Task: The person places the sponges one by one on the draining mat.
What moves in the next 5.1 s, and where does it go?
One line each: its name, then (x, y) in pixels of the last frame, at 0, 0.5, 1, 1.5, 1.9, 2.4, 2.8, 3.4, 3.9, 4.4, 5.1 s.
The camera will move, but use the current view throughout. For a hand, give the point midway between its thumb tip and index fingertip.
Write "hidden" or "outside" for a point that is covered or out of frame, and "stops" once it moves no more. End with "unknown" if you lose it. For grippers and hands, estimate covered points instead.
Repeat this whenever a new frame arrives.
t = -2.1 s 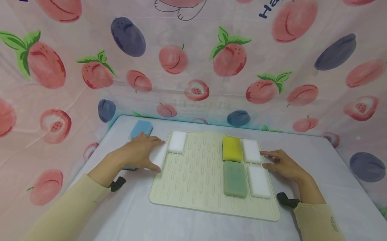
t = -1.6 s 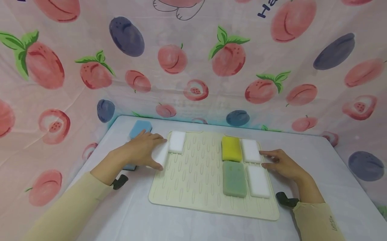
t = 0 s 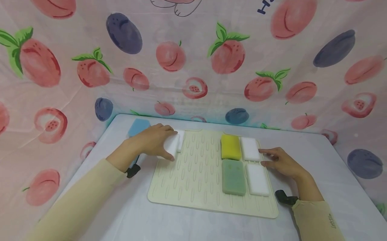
white sponge: (170, 147) (173, 144) (177, 141) (180, 139) (185, 138) (189, 138) (193, 139) (196, 140) stops
left hand: (177, 146) (180, 144) (184, 141) (188, 139) (192, 138) (196, 139) (199, 140) (203, 141) stops

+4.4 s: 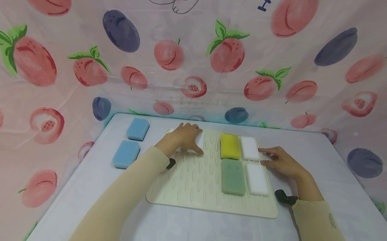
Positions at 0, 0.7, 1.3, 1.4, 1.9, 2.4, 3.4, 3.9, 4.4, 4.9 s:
left hand: (203, 142) (201, 141) (194, 144) (193, 143) (184, 145) (173, 148) (149, 149) (141, 151) (138, 154) (138, 155)

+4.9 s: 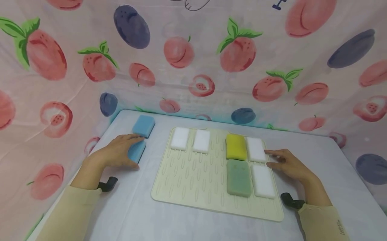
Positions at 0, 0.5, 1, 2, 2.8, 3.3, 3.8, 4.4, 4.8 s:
blue sponge: (135, 153) (136, 152) (137, 152) (143, 151) (154, 151) (163, 151) (170, 152) (178, 156) (186, 159)
left hand: (144, 152) (145, 152) (145, 151) (154, 149) (163, 151) (173, 151) (179, 153) (188, 155) (194, 159)

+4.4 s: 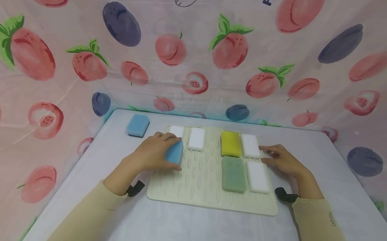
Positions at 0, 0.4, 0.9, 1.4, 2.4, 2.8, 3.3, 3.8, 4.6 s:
blue sponge: (172, 154) (180, 157) (187, 162) (192, 165) stops
left hand: (183, 153) (189, 157) (197, 161) (202, 165) (205, 166) (204, 165) (203, 160) (190, 149) (164, 135)

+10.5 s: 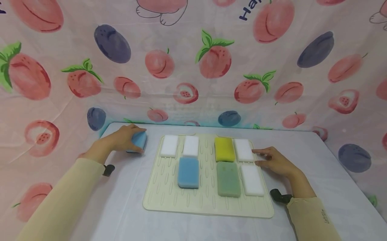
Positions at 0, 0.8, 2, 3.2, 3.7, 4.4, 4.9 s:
blue sponge: (138, 141) (141, 145) (147, 154) (158, 166) (162, 169) (165, 172) (165, 172)
left hand: (147, 140) (149, 145) (156, 153) (167, 165) (172, 169) (175, 172) (174, 172)

